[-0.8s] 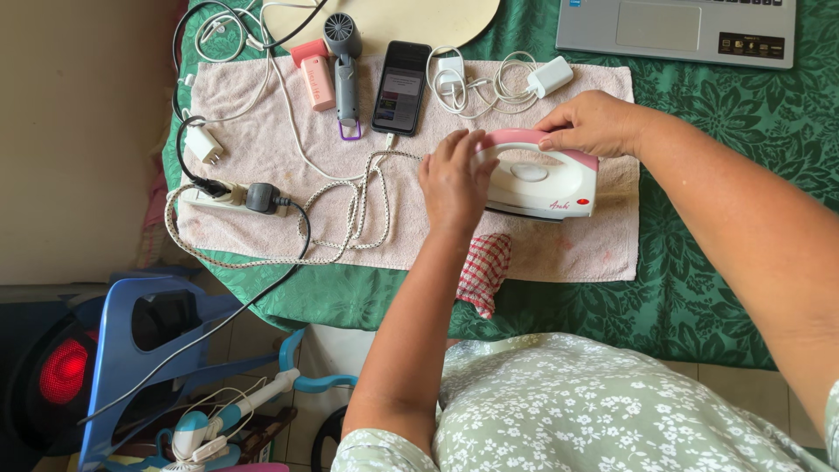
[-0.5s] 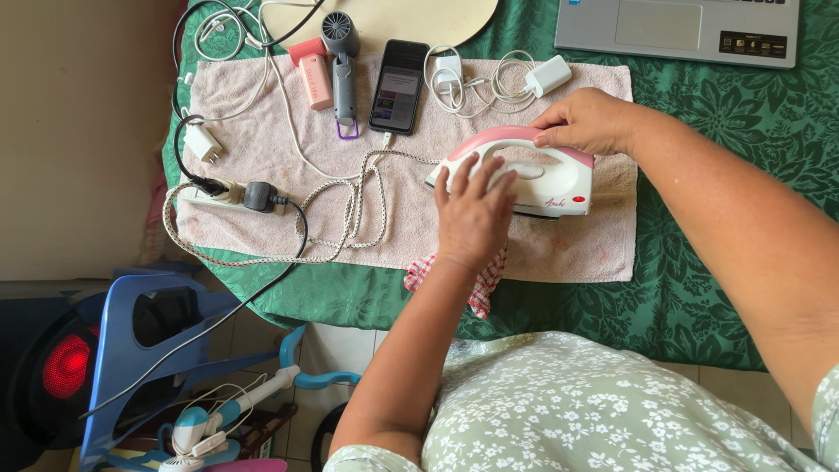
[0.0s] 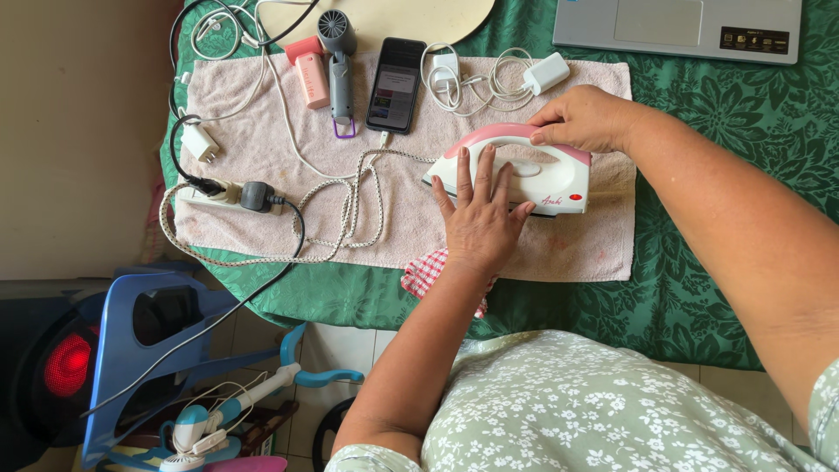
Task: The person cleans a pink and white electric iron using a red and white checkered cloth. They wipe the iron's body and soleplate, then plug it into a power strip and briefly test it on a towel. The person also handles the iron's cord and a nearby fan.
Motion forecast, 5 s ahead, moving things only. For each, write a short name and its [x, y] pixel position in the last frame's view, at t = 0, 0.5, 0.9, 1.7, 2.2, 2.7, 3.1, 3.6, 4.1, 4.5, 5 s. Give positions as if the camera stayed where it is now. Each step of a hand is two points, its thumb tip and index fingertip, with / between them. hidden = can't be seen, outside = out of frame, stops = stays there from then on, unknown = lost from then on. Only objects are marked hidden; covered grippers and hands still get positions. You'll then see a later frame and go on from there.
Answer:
left hand: [531, 206]/[506, 168] [528, 207]/[513, 168] [536, 202]/[516, 169] [536, 199]/[509, 165] [513, 176]/[508, 162] [519, 173]/[513, 154] [521, 175]/[514, 158] [525, 173]/[513, 158] [529, 173]/[515, 160] [517, 191]/[502, 165] [533, 197]/[512, 164]

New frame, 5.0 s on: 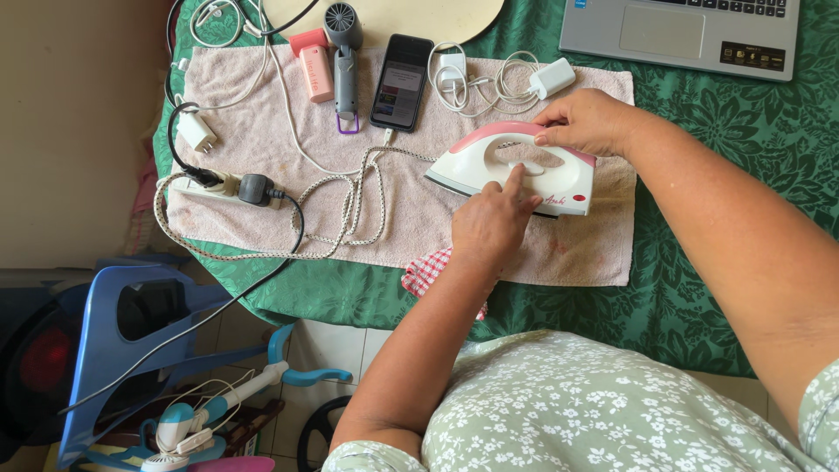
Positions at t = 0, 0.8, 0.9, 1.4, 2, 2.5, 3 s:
left hand: [539, 199]/[518, 165] [519, 205]/[531, 163] [499, 184]/[516, 142] [487, 184]/[492, 156] [532, 183]/[462, 125] [538, 179]/[464, 123] [538, 180]/[463, 123]

